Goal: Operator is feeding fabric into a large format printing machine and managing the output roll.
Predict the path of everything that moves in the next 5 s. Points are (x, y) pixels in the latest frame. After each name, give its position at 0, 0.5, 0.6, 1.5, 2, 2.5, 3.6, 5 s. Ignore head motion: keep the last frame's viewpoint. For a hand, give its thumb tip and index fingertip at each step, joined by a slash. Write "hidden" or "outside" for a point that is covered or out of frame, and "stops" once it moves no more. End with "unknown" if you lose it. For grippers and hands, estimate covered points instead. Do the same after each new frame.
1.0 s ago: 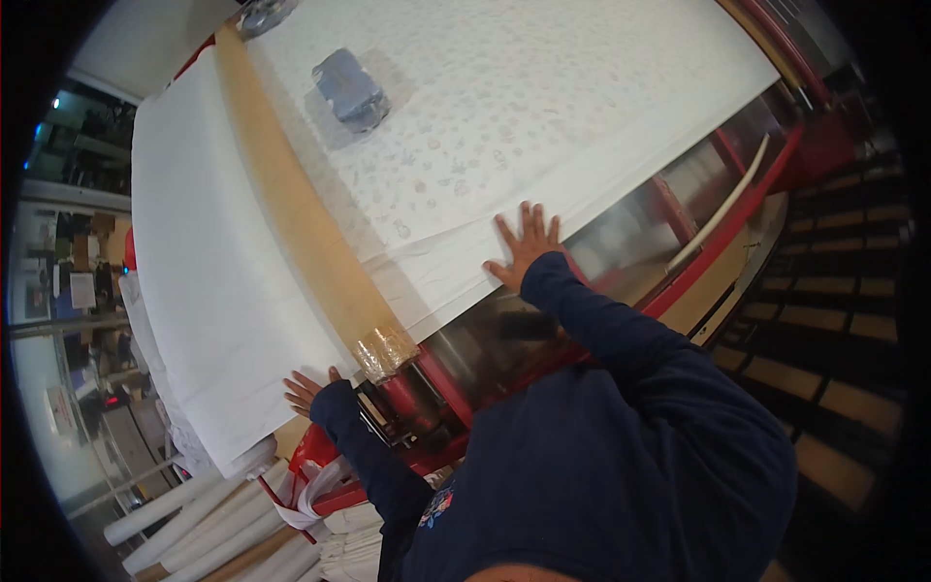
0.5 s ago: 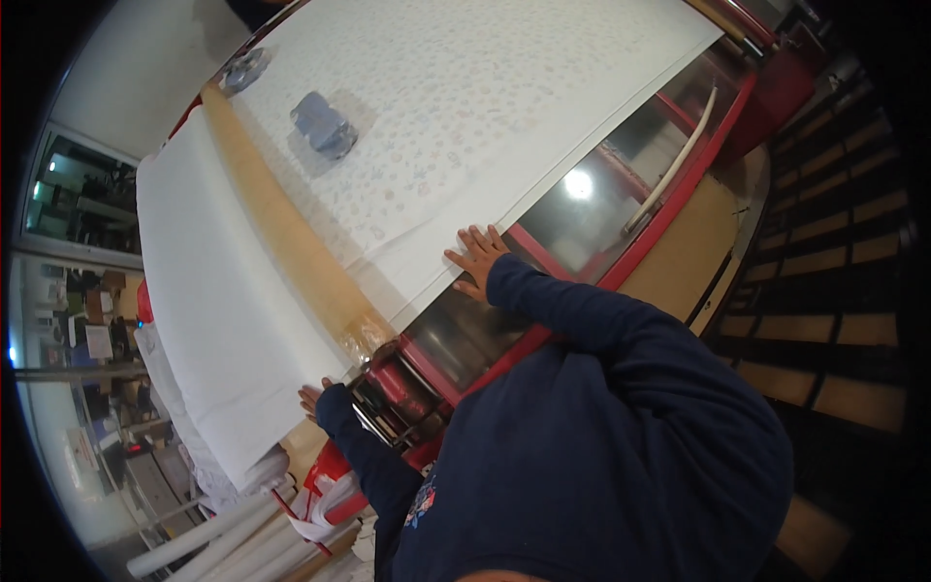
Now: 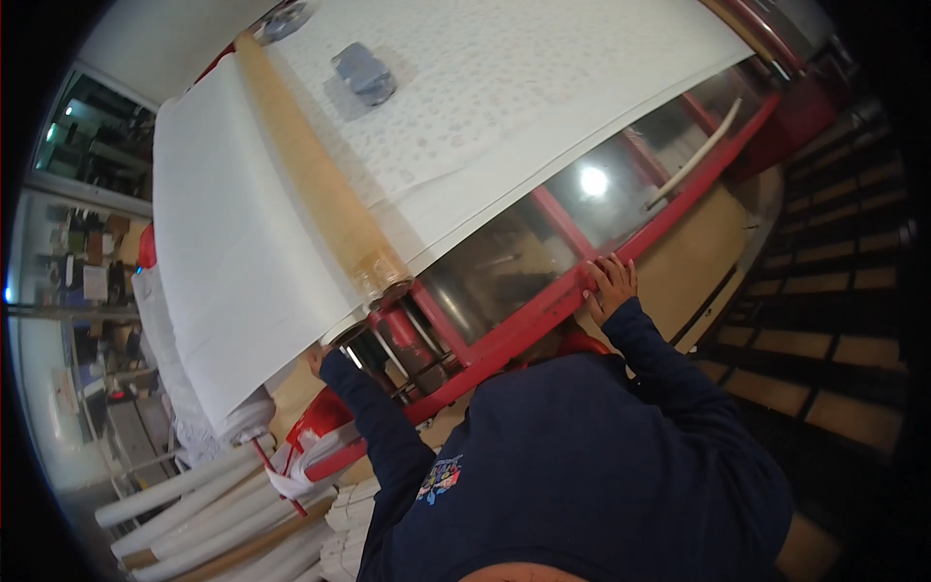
left hand: (326, 345)/(313, 349) (382, 331)/(364, 327) (433, 313)/(418, 305) (711, 268)/(706, 256) (751, 158)/(750, 140) (732, 139)/(725, 126) (731, 128)/(725, 112) (713, 55)/(717, 48)
right hand: (587, 292)/(588, 262) (653, 333)/(664, 322) (661, 343)/(669, 339) (728, 320)/(720, 308) (722, 209)/(721, 211) (674, 119)/(670, 106) (699, 77)/(695, 78) (710, 70)/(710, 65)

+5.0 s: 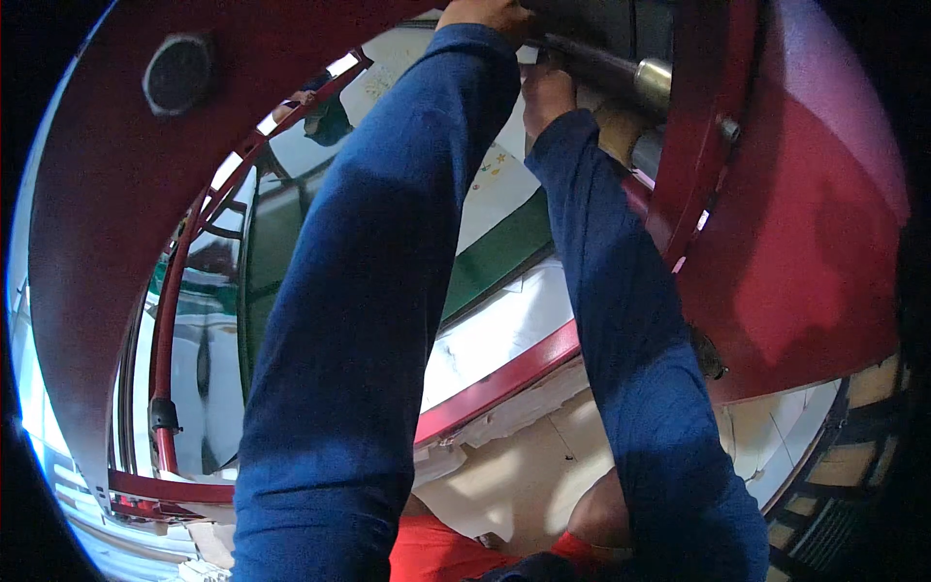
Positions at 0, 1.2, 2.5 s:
left hand: (507, 25)/outside (492, 449)/(507, 424) (138, 569)/(135, 562)
right hand: (517, 78)/(515, 63) (512, 434)/(505, 394) (129, 320)/(135, 278)

